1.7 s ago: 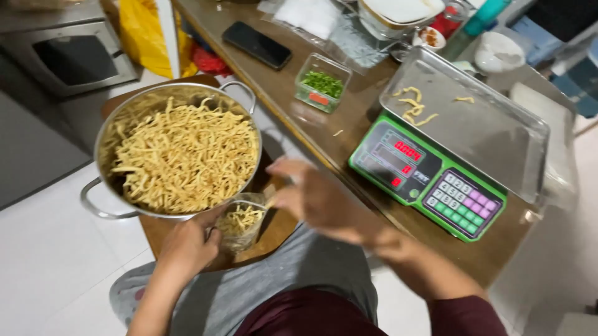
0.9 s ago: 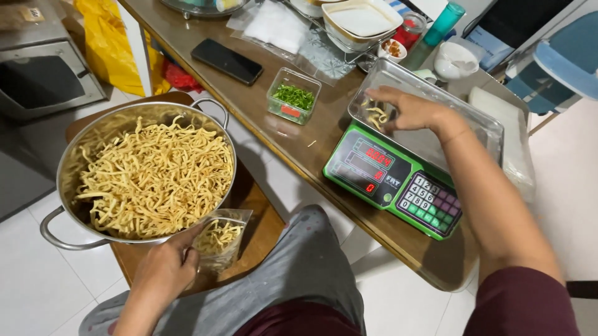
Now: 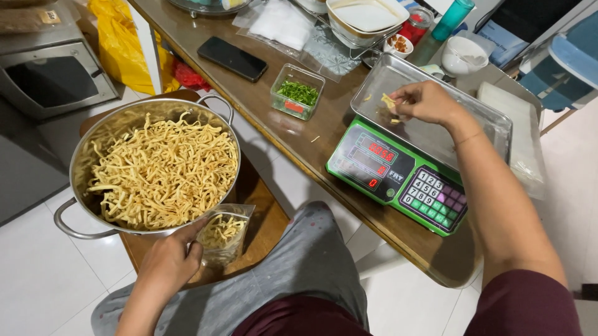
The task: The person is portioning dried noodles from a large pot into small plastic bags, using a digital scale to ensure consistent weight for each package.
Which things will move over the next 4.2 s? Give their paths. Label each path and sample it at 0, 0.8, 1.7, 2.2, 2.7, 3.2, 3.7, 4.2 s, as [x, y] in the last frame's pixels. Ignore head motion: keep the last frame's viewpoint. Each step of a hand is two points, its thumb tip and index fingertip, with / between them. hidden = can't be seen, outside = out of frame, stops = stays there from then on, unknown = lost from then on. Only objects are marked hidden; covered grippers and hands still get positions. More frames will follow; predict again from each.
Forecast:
clear plastic bag of noodles: [223, 234] [222, 236] [215, 244] [219, 236] stops
small bunch of dried noodle strands: [391, 105] [412, 87] [213, 231] hidden hidden hidden hidden hidden
short dried noodle piece: [427, 103] [427, 103] [427, 103] [427, 103] [415, 90] [367, 103] [365, 101] hidden
left hand: [192, 244]/[206, 220] [193, 245]/[205, 221] [212, 264]/[201, 221] [212, 256]/[200, 213] [215, 255]/[203, 212] [214, 254]/[200, 215] [213, 253]/[201, 214] [227, 259]/[210, 219]
right hand: [395, 111]/[389, 101] [415, 80]/[411, 83] [219, 226]/[205, 214] [458, 82]/[441, 80] [421, 95]/[414, 95] [373, 106]/[364, 93] [376, 100]/[375, 101] [308, 146]/[301, 138]

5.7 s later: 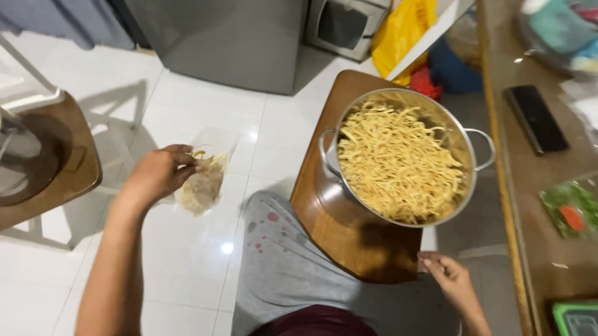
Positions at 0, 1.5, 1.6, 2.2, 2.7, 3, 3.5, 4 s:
clear plastic bag of noodles: [204, 177] [197, 128] [197, 122] [224, 152] [227, 174] [225, 175] [238, 179] [238, 179]
left hand: [198, 169]/[199, 167] [92, 114]/[114, 111] [93, 108]/[110, 107] [215, 161]/[215, 155] [222, 185]/[225, 185] [228, 190]/[220, 180] [231, 182]/[216, 168] [250, 87]/[243, 104]
right hand: [427, 261]/[421, 256] [293, 188]/[293, 187] [292, 186]/[291, 186] [362, 264]/[356, 259] [391, 300]/[387, 297] [390, 299]/[386, 295] [404, 286]/[397, 288] [419, 294]/[432, 284]

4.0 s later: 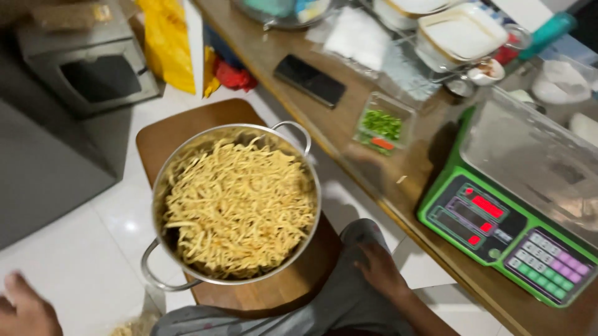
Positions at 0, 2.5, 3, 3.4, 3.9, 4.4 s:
clear plastic zip bag: hidden [400, 156] [327, 290] [340, 299] [324, 298] [325, 297]
left hand: [14, 272]/[28, 293] [352, 147]/[358, 149] [300, 260]/[303, 267] [333, 276]/[325, 242] [351, 306]/[347, 286] [372, 320]/[354, 288]
right hand: [356, 262]/[358, 244] [472, 302]/[462, 273] [393, 279]/[372, 271] [379, 287]/[374, 289] [348, 301]/[345, 286] [358, 307]/[357, 299]

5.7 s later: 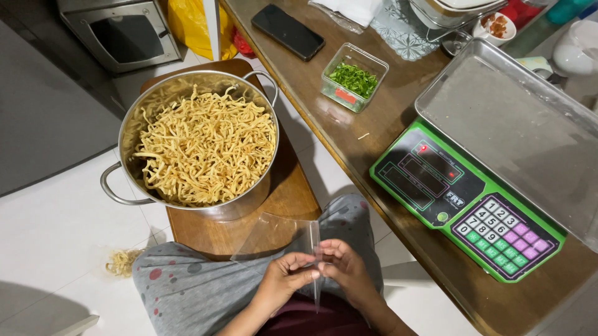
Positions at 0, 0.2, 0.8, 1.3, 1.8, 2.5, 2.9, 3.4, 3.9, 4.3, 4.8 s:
clear plastic zip bag: [285, 247] [285, 245] [289, 222] [290, 218] [297, 216] [332, 213] [324, 206] [327, 209] [323, 215] [324, 217] [314, 221]
left hand: [318, 275]/[316, 261] [310, 274]/[305, 278] [300, 255]/[301, 256] [310, 252]/[310, 257] [296, 254]/[292, 226] [350, 251]/[359, 238] [345, 252]/[349, 248] [354, 255]/[350, 253] [357, 263]/[357, 257] [356, 269]/[355, 260] [350, 267]/[349, 260]
right hand: [320, 266]/[319, 247] [318, 272]/[317, 238] [307, 258]/[304, 248] [316, 251]/[309, 245] [333, 240]/[331, 234] [315, 205]/[316, 192] [311, 176]/[315, 171] [303, 174]/[306, 172] [298, 172]/[303, 175] [292, 178]/[300, 175] [278, 191]/[277, 192]

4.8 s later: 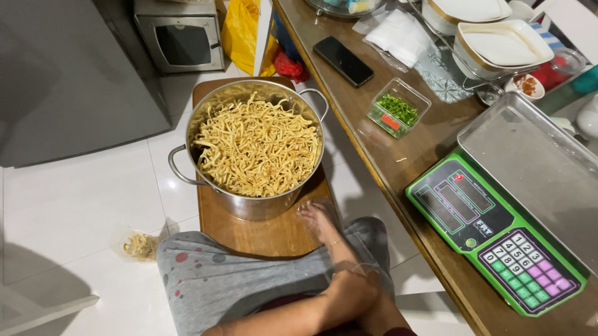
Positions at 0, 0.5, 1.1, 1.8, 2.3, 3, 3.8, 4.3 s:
clear plastic zip bag: [336, 238] [331, 238] [310, 262] [303, 250] [292, 239] [228, 250] [178, 263] [128, 226]
left hand: [368, 288]/[366, 281] [370, 272]/[368, 276] [337, 304]/[375, 285] [333, 283]/[338, 251] [306, 255]/[285, 224] [252, 274]/[183, 252] [102, 280]/[159, 224] [151, 254]/[16, 230]
right hand: [306, 203]/[303, 205] [298, 213]/[295, 219] [267, 253]/[270, 233] [334, 262]/[325, 251] [332, 241]/[318, 226] [262, 269]/[238, 241] [231, 163]/[230, 122] [254, 171]/[231, 137]

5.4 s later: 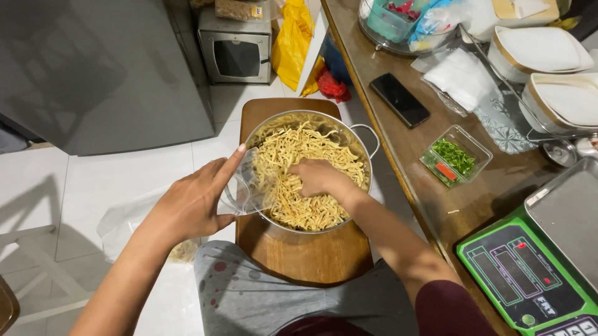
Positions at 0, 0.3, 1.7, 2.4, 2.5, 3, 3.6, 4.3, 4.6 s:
clear plastic zip bag: [192, 205] [190, 204] [239, 156] [266, 139] [266, 138] [270, 127] [267, 140] [223, 102] [177, 127]
handful of dried noodles: [292, 181] [293, 178] [326, 130] [320, 108] [317, 109] [310, 108] [317, 111] [233, 163] [243, 212]
left hand: [230, 220]/[240, 147] [232, 217]/[244, 144] [286, 175]/[311, 106] [299, 147]/[311, 61] [299, 144]/[309, 56] [289, 139]/[295, 45] [294, 146]/[305, 57] [237, 103]/outside [177, 172]/outside
right hand: [302, 196]/[289, 178] [305, 187]/[293, 171] [329, 150]/[315, 116] [325, 113]/[314, 57] [324, 111]/[309, 53] [360, 48]/[357, 39] [356, 67]/[340, 63] [341, 25]/[333, 20] [319, 154]/[316, 133]

